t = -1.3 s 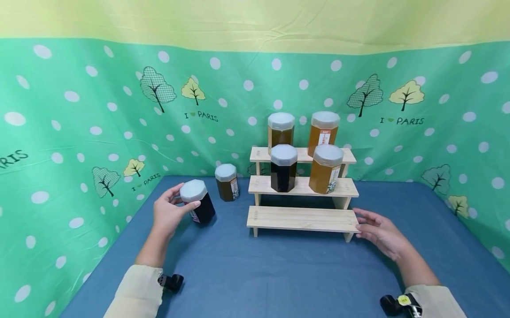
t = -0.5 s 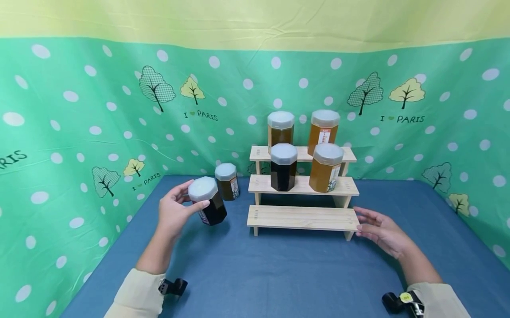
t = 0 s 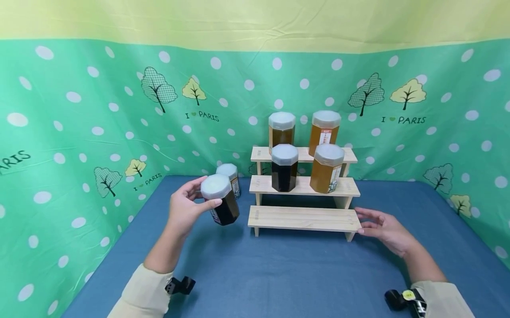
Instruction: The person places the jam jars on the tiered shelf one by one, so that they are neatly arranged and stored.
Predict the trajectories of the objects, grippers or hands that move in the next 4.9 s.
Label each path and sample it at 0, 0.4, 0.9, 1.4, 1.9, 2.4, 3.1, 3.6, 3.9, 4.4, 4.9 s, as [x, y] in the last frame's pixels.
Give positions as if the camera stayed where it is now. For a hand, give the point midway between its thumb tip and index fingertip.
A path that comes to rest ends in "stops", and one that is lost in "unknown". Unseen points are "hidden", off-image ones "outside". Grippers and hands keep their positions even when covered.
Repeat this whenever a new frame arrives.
dark jam jar with purple label: [221, 200] [232, 199] [246, 199] [263, 199] [282, 197] [305, 200] [320, 206] [325, 204] stops
left hand: [210, 189] [222, 188] [238, 188] [256, 186] [276, 184] [301, 187] [318, 196] [324, 195] [326, 196] [325, 197] [322, 204]

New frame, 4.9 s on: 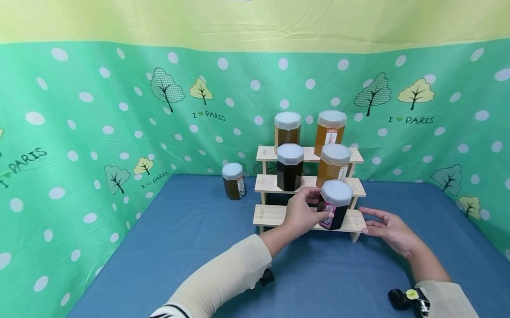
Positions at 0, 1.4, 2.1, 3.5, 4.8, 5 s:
left hand: [327, 203] [296, 206] [254, 186] [224, 176] [229, 174] [229, 175]

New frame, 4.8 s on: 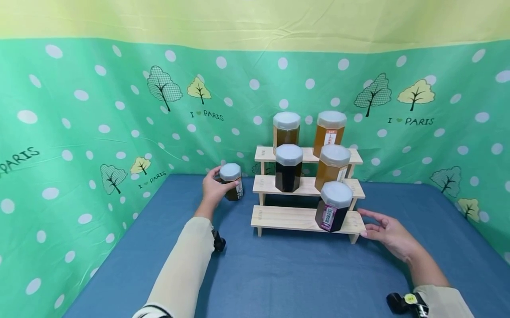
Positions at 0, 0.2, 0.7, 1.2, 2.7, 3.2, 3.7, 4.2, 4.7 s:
amber jam jar with white label: [232, 182] [232, 183] [232, 189] [234, 189] [241, 196] [252, 200] [266, 208] [278, 208] [284, 203]
left hand: [227, 174] [227, 176] [227, 180] [228, 180] [234, 185] [246, 191] [263, 200] [276, 200] [279, 194]

